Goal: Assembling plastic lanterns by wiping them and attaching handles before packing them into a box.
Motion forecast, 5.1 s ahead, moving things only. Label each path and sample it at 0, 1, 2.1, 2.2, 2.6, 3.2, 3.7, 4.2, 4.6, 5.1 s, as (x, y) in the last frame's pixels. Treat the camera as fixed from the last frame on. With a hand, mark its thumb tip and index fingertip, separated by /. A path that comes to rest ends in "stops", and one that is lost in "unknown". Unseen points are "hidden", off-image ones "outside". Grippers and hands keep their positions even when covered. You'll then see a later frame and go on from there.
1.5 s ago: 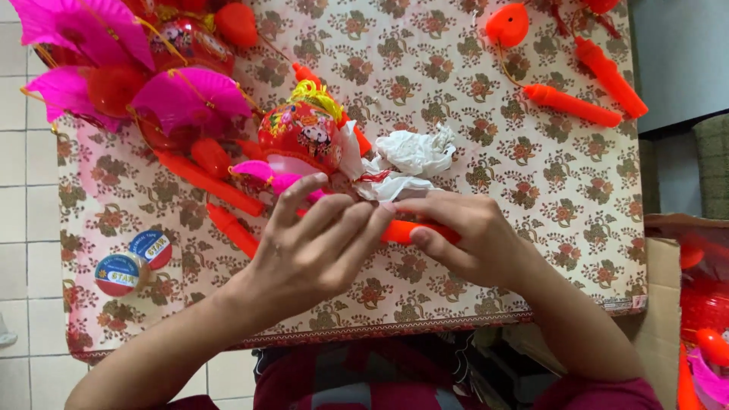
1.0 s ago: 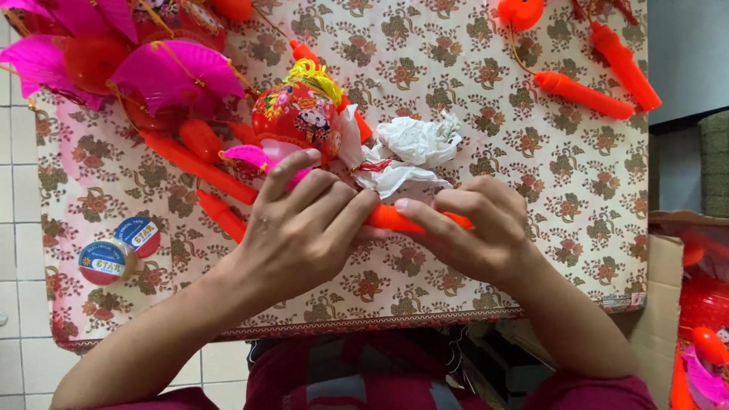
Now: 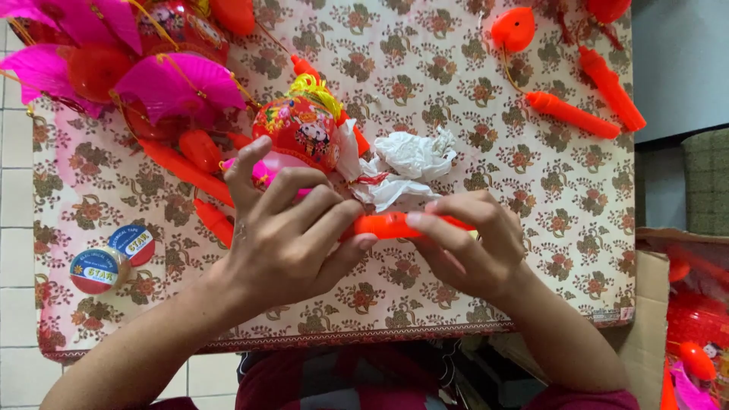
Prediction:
orange handle tube: (419, 225) (413, 227) (377, 286) (381, 284) (389, 280) (391, 277) (395, 282) (396, 283) (401, 285) (397, 295)
orange handle cap with cord: (359, 227) (364, 225) (339, 275) (349, 275) (365, 288) hidden hidden hidden hidden hidden
blue and white AA battery: hidden hidden (496, 247) (496, 247) (489, 244) (456, 348) hidden hidden hidden hidden
blue and white AA battery: hidden hidden (495, 247) (495, 247) (495, 247) (495, 247) (495, 247) (496, 243) (441, 338) (410, 299)
left hand: (377, 232)/(354, 215) (378, 221)/(368, 214) (374, 285)/(387, 273) (377, 291)/(390, 279) (404, 286)/(425, 280) (405, 291)/(439, 271) (405, 294)/(436, 277) (401, 292)/(432, 283) (404, 288)/(433, 270) (401, 315)/(415, 266)
right hand: (408, 220)/(416, 214) (404, 222)/(407, 223) (494, 259)/(503, 237) (483, 264)/(507, 240) (490, 265)/(507, 247) (442, 361)/(493, 377) (424, 325)/(433, 310) (491, 259)/(506, 246) (439, 346)/(476, 362) (387, 312)/(425, 283)

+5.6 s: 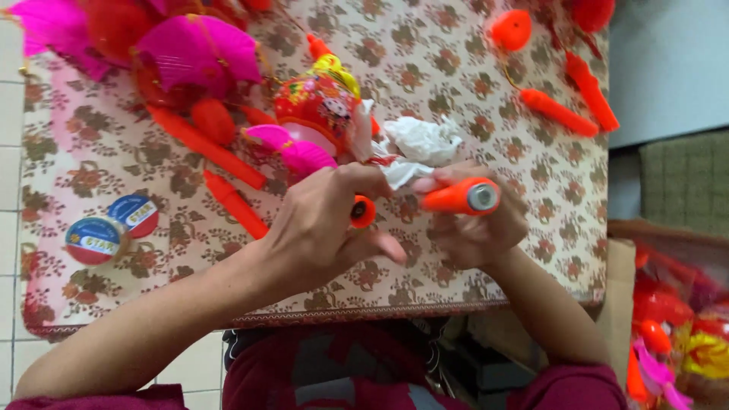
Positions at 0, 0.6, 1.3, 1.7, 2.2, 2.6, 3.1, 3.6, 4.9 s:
orange handle tube: (459, 198) (436, 185) (443, 173) (434, 176) (436, 176) (451, 180) (444, 177) (443, 178) (426, 184)
orange handle cap with cord: (361, 211) (387, 187) (381, 175) (384, 176) (388, 178) (386, 175) (392, 176) (385, 170) (392, 179)
blue and white AA battery: (483, 197) (399, 189) hidden hidden hidden hidden hidden hidden hidden
left hand: (406, 258)/(380, 192) (372, 184)/(401, 151) (391, 181)/(391, 163) (393, 182)/(398, 168) (392, 183)/(394, 169) (394, 187)/(395, 159) (396, 184)/(400, 167) (387, 174)/(392, 158) (387, 181)/(401, 165)
right hand: (434, 210)/(440, 179) (468, 191)/(440, 173) (470, 182)/(468, 167) (478, 166)/(442, 171) (472, 179)/(440, 174) (472, 189)/(479, 176) (470, 184)/(454, 175) (461, 188)/(473, 170) (466, 184)/(429, 196)

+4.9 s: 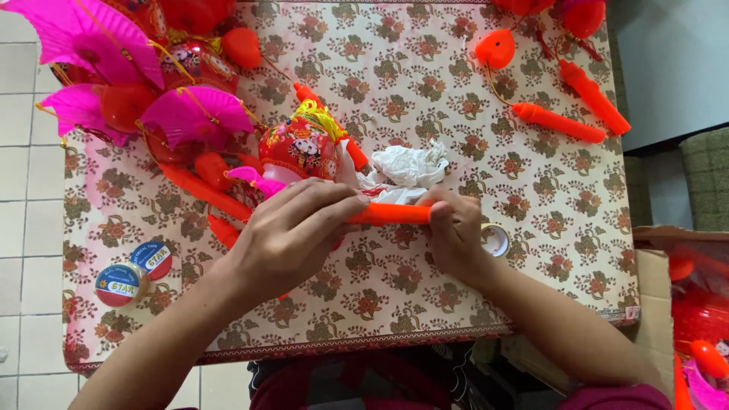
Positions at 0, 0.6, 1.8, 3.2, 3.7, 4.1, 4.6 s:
small red lantern with pink roof and yellow tassel: (298, 150) (298, 150) (298, 150) (298, 150) (299, 142) (338, 158) (343, 149)
orange handle tube: (399, 214) (404, 203) (401, 238) (424, 238) (452, 217) (442, 200) (436, 170)
orange handle cap with cord: (354, 215) (351, 205) hidden (413, 214) (450, 169) (440, 157) (437, 131)
crumpled white wiping tissue: (406, 171) (406, 171) (406, 171) (406, 171) (395, 197) (395, 207) (389, 212)
left hand: (351, 217)/(360, 201) (359, 212)/(359, 193) (369, 241)/(388, 222) (235, 190)/(347, 137) (326, 195)/(327, 160) (325, 146)/(352, 137) (316, 135)/(348, 147)
right hand: (441, 210)/(415, 222) (431, 206)/(420, 196) (386, 244)/(377, 238) (430, 228)/(412, 249) (471, 206)/(429, 187) (463, 186)/(421, 179) (447, 153)/(421, 162)

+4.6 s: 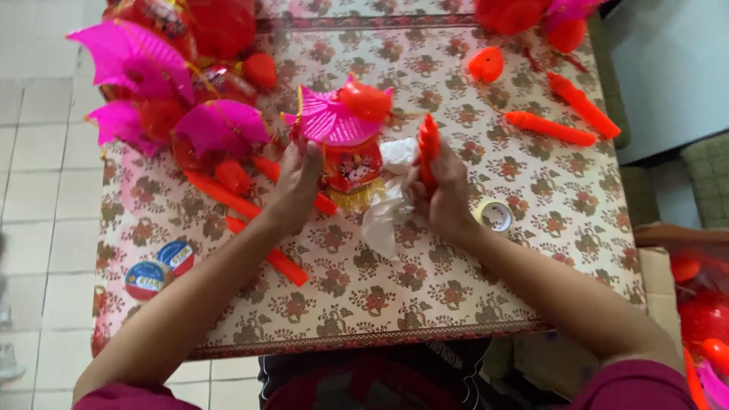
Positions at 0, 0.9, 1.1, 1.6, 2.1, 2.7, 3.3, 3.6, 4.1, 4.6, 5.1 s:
small red lantern with pink roof and yellow tassel: (345, 151) (349, 168) (350, 168) (349, 169) (352, 168) (348, 148) (340, 134) (338, 134) (321, 132) stops
orange handle tube: (429, 165) (435, 165) (434, 167) (429, 164) (426, 168) (447, 145) (424, 177) (422, 174) (408, 184) (419, 171) (403, 192)
orange handle cap with cord: (428, 130) (437, 125) (435, 125) (429, 129) (423, 135) (432, 125) (390, 168) (387, 165) (385, 179) (384, 159) (378, 191)
left hand: (320, 132)/(349, 145) (320, 180)/(307, 201) (320, 177)/(311, 199) (313, 172)/(315, 200) (308, 165)/(319, 198) (344, 176)/(350, 124) (332, 156)/(345, 124) (324, 153)/(348, 132) (351, 185)/(377, 167) (266, 203)/(353, 150) (378, 216)/(373, 175)
right hand: (438, 148)/(416, 160) (448, 149)/(420, 161) (442, 155)/(421, 161) (436, 155)/(412, 167) (432, 158)/(411, 168) (449, 155)/(440, 128) (413, 181)/(415, 166) (404, 180)/(414, 164) (400, 189)/(409, 170) (400, 175)/(415, 159) (392, 197)/(399, 178)

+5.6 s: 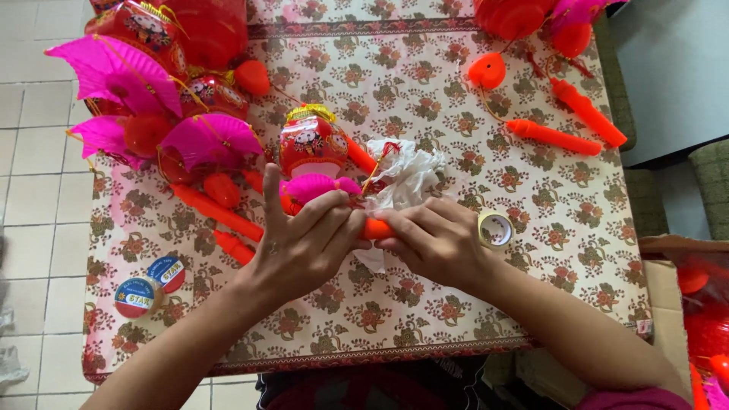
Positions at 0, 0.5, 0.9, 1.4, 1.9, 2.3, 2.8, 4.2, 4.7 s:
orange handle tube: (385, 229) (390, 227) (391, 229) (391, 229) (389, 222) (394, 228) (395, 215) (377, 220) (375, 221)
orange handle cap with cord: (362, 229) (346, 227) (360, 225) (351, 224) (354, 223) (355, 228) (340, 211) (348, 236) hidden
blue and white AA battery: hidden hidden hidden hidden hidden hidden (364, 215) (479, 204) (454, 196)
left hand: (365, 220)/(360, 214) (372, 222)/(369, 216) (364, 234)/(351, 209) (367, 237)/(347, 218) (359, 223)/(357, 214) (367, 236)/(359, 216) (353, 222)/(348, 192) (370, 241)/(363, 214) (370, 233)/(364, 211)
right hand: (376, 242)/(378, 215) (376, 240)/(384, 207) (382, 229)/(384, 214) (386, 230)/(382, 213) (386, 233)/(386, 211) (391, 232)/(388, 212) (395, 224)/(395, 199) (480, 181)/(474, 187) (456, 182)/(460, 180)

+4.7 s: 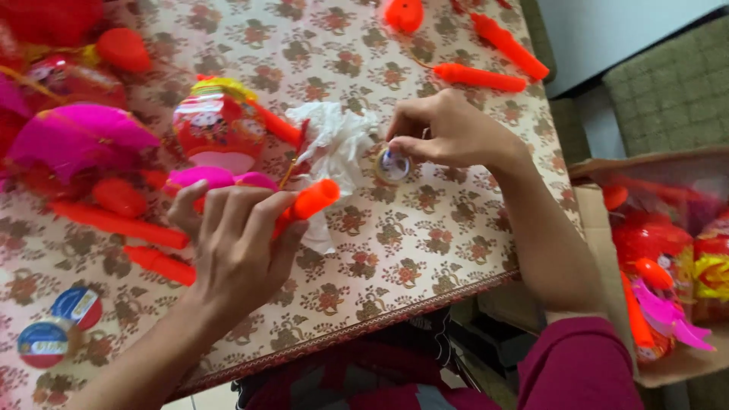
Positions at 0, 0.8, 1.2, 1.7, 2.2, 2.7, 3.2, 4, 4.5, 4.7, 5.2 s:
orange handle tube: (308, 203) (325, 206) (274, 197) (289, 191) (274, 182) (263, 161) (279, 170) (372, 205) (336, 217) (348, 215) (331, 228)
orange handle cap with cord: hidden hidden hidden hidden hidden hidden hidden (287, 222) (302, 224) (304, 223) (304, 234)
blue and white AA battery: (390, 158) (383, 142) stops
left hand: (304, 218)/(292, 194) (321, 221)/(304, 192) (267, 221)/(249, 175) (280, 216)/(247, 191) (242, 197)/(233, 176) (239, 202)/(222, 173) (251, 211)/(238, 177) (319, 234)/(304, 195) (317, 231)/(300, 204) (311, 235)/(302, 206) (308, 233)/(307, 216)
right hand: (389, 143)/(393, 140) (343, 212)/(329, 185) (345, 185)/(315, 175) (358, 165)/(327, 161) (355, 160)/(333, 147) (404, 123)/(395, 108) (401, 140)/(404, 129) (402, 227)/(350, 206) (345, 227)/(337, 212) (342, 220)/(332, 226) (337, 227)/(323, 224)

